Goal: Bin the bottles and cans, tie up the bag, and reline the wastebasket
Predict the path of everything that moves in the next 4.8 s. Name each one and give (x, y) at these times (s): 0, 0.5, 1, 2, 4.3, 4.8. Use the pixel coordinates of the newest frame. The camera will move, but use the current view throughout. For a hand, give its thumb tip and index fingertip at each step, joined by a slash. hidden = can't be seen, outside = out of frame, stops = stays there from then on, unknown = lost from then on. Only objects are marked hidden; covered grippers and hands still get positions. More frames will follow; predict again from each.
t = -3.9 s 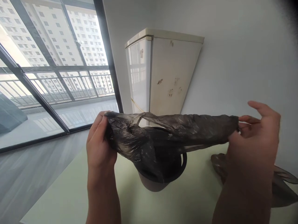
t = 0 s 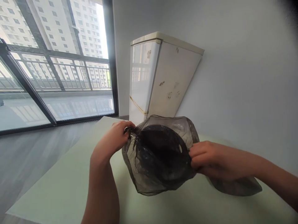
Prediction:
empty black bin liner: (159, 156) (158, 157) (162, 155) (164, 149) (189, 138) (199, 139)
round wastebasket: (162, 156) (162, 156) (161, 154) (163, 151) (188, 142) (198, 142)
filled black trash bag: (235, 184) (235, 184) (235, 184) (235, 184) (229, 185) (194, 174)
left hand: (128, 131)/(137, 131) (135, 138)/(137, 138) (130, 139)/(133, 140) (138, 151)/(139, 150) (172, 150)/(168, 143) (176, 152)/(170, 141)
right hand: (199, 164)/(200, 178) (189, 156)/(188, 161) (173, 126)/(165, 129) (162, 197)/(152, 192) (242, 196)/(247, 201) unknown

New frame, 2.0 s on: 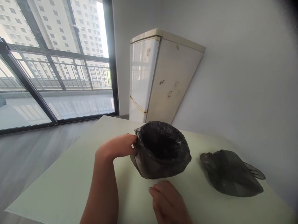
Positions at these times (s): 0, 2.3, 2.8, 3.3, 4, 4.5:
empty black bin liner: (162, 149) (188, 137) (199, 138) stops
round wastebasket: (161, 151) (187, 142) (197, 142) stops
filled black trash bag: (230, 174) (230, 186) (194, 174) (158, 162) (151, 145) (153, 144)
left hand: (136, 151)/(137, 149) (171, 150)/(167, 142) (176, 152)/(170, 140) (142, 136)/(143, 139) (134, 133)/(136, 133) (138, 133)/(137, 134)
right hand: (159, 197)/(149, 192) (243, 197)/(248, 203) unknown

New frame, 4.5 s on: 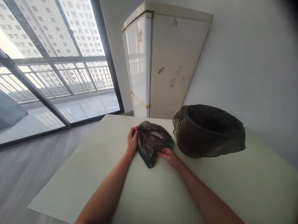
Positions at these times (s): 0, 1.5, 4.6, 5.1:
filled black trash bag: (153, 142) (151, 147) (156, 154) (157, 152)
clear bottle with teal cap: hidden hidden (179, 168) (97, 165)
right hand: (157, 152)/(154, 145) (168, 139)/(157, 150) (181, 172)/(174, 156) (114, 173)/(114, 151)

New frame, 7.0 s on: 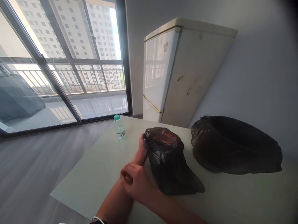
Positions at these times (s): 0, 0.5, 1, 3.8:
right hand: (125, 172)/(124, 173) (172, 163)/(169, 165) (165, 184)/(155, 173) (100, 166)/(106, 154)

